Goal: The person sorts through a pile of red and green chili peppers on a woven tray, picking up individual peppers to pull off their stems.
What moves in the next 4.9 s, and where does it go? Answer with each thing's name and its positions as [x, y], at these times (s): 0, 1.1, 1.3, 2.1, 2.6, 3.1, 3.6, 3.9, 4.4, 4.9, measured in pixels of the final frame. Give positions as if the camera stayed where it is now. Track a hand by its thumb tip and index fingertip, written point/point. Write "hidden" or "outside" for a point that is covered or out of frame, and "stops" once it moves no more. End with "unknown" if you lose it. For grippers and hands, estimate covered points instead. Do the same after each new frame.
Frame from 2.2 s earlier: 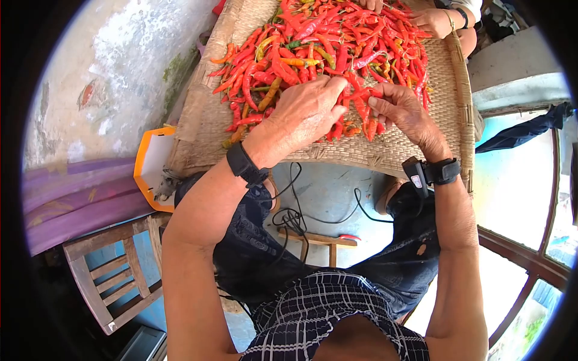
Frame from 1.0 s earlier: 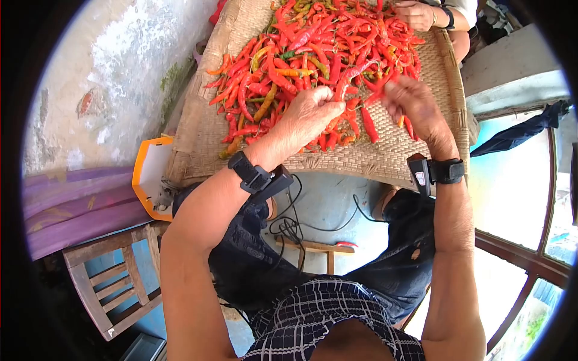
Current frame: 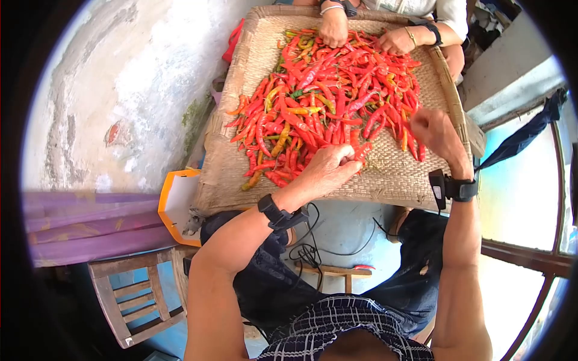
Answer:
plump red chili pepper: [359, 152] [351, 128] [353, 128] [352, 128] [339, 120] [346, 125] [332, 114] [332, 113] [341, 122] [346, 125]
left hand: [360, 163]/[349, 167] [353, 143]/[344, 151] [354, 145]/[342, 152] [352, 144]/[345, 150] [344, 133]/[343, 139] [347, 140]/[342, 148] [335, 128]/[331, 137] [336, 125]/[332, 135] [343, 135]/[336, 143] [347, 140]/[339, 145]
right hand: [414, 128]/[414, 126] [381, 144]/[390, 143] [408, 96]/[401, 100] [376, 149]/[384, 143] [391, 98]/[398, 81] [342, 133]/[336, 103] [358, 142]/[354, 133] [374, 156]/[362, 138] [381, 140]/[374, 126] [387, 145]/[381, 135]

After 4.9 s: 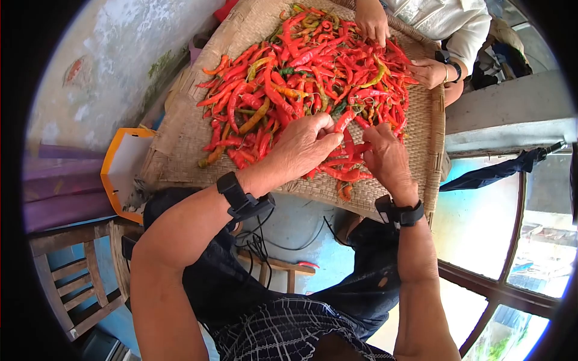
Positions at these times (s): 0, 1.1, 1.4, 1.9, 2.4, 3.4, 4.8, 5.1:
plump red chili pepper: [343, 120] [350, 143] [348, 136] [350, 137] [349, 133] [349, 136] [347, 138] [348, 141]
left hand: [341, 137]/[328, 140] [340, 150]/[333, 143] [338, 141]/[329, 141] [338, 141]/[330, 139] [339, 139]/[329, 138] [340, 143]/[330, 140] stops
right hand: [371, 151]/[368, 140] [391, 122]/[380, 129] [417, 104]/[407, 99] [358, 148]/[364, 124] [395, 142]/[392, 132] [420, 123]/[416, 117] [393, 130]/[386, 120] [399, 126]/[385, 119]

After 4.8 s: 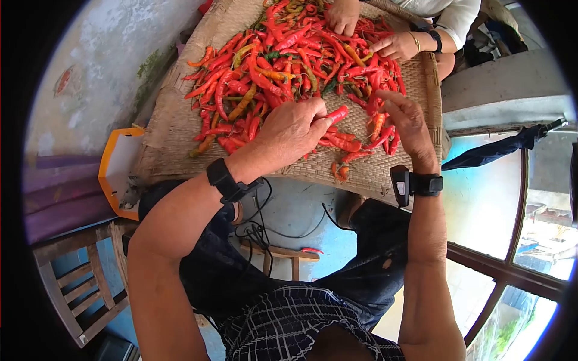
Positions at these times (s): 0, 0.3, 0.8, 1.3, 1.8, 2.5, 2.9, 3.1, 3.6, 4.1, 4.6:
plump red chili pepper: [336, 115] [337, 118] [333, 119] [338, 120] [337, 124] [335, 136] [334, 135] [335, 135] hidden hidden hidden
orange chili pepper: hidden hidden hidden hidden hidden hidden hidden hidden hidden [318, 69] [325, 91]
left hand: [326, 121]/[317, 120] [328, 122]/[317, 123] [328, 128]/[317, 127] [327, 128]/[317, 126] [327, 130]/[317, 128] [327, 140]/[314, 138] [325, 143]/[314, 139] [324, 145]/[314, 141] [316, 147]/[312, 142] stops
right hand: [385, 104]/[377, 96] [390, 99]/[376, 94] [324, 124]/[321, 97] [376, 99]/[368, 91] [355, 109]/[363, 84] [370, 120]/[367, 111] [376, 104]/[372, 101] [390, 87]/[392, 77] [378, 82]/[382, 70] [331, 101]/[333, 78] [349, 119]/[347, 113]

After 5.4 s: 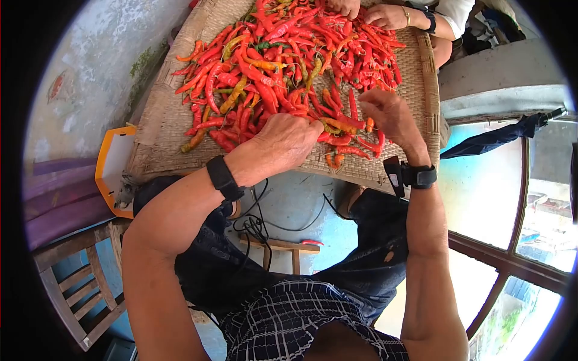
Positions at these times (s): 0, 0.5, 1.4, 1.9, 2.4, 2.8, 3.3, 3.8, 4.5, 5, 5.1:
curved red chili pepper: hidden hidden hidden hidden hidden hidden hidden hidden hidden [349, 99] [357, 88]
curved red chili pepper: hidden hidden hidden [331, 90] [348, 78] hidden hidden hidden hidden hidden hidden
small yellow-green chili pepper: hidden hidden hidden hidden [333, 128] [333, 128] [336, 123] [370, 42] hidden hidden hidden
right hand: [362, 105]/[362, 103] [348, 117]/[353, 116] [386, 66]/[379, 58] [330, 104]/[329, 101] [373, 86]/[371, 80] [340, 116]/[335, 104] [339, 135]/[336, 123] [348, 92]/[346, 85] [355, 79]/[351, 78] [356, 96]/[353, 99] [367, 82]/[361, 84]

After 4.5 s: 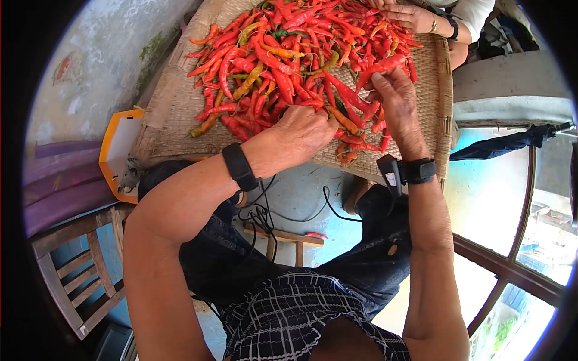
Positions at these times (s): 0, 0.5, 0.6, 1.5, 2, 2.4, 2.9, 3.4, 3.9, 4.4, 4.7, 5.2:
small dark green chili pepper: hidden hidden hidden hidden hidden hidden [343, 105] [343, 105] [343, 105] [341, 105] [345, 101] [385, 44]
long red chili pepper: [349, 95] [349, 95] [349, 95] [349, 95] [349, 95] [349, 95] [349, 95] [350, 109] hidden hidden hidden hidden
curved red chili pepper: hidden [367, 93] [376, 83] hidden hidden hidden hidden hidden hidden hidden hidden hidden
right hand: [374, 74]/[370, 72] [374, 90]/[370, 93] [386, 78]/[379, 79] [412, 73]/[403, 73] [354, 96]/[349, 91] [397, 74]/[396, 58] [372, 110]/[371, 102] [357, 122]/[361, 116] [390, 85]/[392, 74] [348, 114]/[353, 108] [356, 107]/[359, 106] [348, 121]/[352, 113]

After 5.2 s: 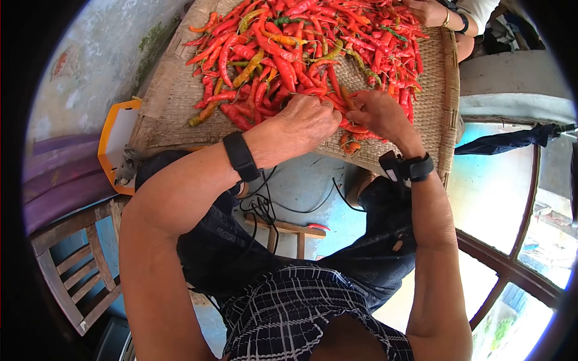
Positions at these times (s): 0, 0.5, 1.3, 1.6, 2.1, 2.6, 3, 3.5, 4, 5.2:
plump red chili pepper: hidden hidden hidden hidden hidden hidden hidden [362, 71] [383, 55] hidden
orange chili pepper: [349, 99] [398, 39] hidden hidden hidden hidden hidden hidden hidden hidden
curved orange-red chili pepper: hidden hidden hidden hidden hidden hidden [357, 114] [357, 114] [357, 114] [427, 60]
left hand: [315, 123]/[321, 117] [315, 124]/[321, 117] [315, 122]/[321, 118] [314, 122]/[321, 117] [314, 123]/[320, 117] [312, 123]/[319, 118] [313, 123]/[318, 118] [357, 88]/[353, 86] [356, 82]/[355, 82] [340, 119]/[343, 116]
right hand: [352, 110]/[357, 102] [384, 76]/[384, 71] [391, 73]/[390, 70] [374, 88]/[375, 71] [389, 85]/[390, 77] [377, 99]/[376, 90] [376, 100]/[374, 96] [401, 73]/[400, 63] [365, 81]/[361, 81] [431, 70]/[422, 60]

